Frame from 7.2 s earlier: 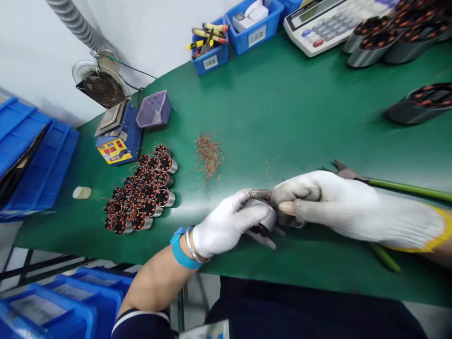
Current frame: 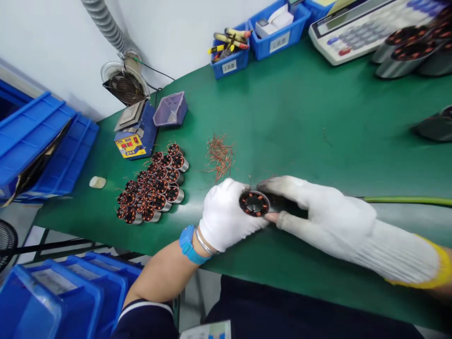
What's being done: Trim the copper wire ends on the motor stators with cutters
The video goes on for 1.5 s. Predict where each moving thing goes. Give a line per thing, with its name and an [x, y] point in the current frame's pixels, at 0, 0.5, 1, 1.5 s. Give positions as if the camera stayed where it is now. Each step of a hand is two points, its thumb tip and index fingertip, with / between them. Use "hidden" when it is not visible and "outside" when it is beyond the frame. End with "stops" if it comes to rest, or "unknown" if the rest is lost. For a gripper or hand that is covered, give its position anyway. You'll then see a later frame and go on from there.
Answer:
copper-wound motor stator: [254, 203] [261, 212] [264, 216] [264, 214]
left hand: [279, 216]/[249, 194] [277, 231]/[258, 203] [278, 240]/[258, 211] [287, 229]/[251, 211]
right hand: [269, 208]/[260, 192] [306, 175]/[309, 171] unknown

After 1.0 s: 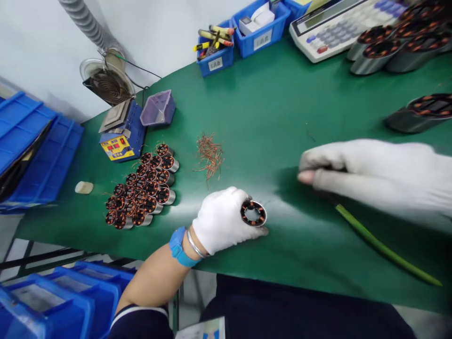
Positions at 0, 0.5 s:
left hand: [268, 235]/[248, 208] [275, 224]/[241, 208]

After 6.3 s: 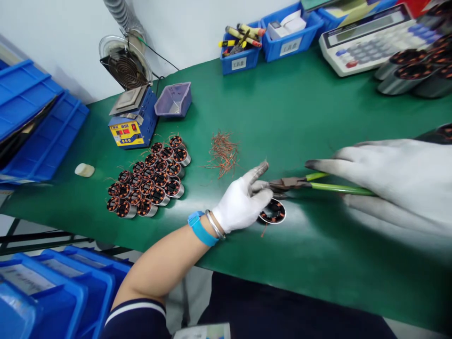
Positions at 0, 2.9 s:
copper-wound motor stator: [272, 211] [179, 155]
copper-wound motor stator: [438, 135] [422, 143]
left hand: [278, 191]/[267, 165] [187, 163]/[176, 161]

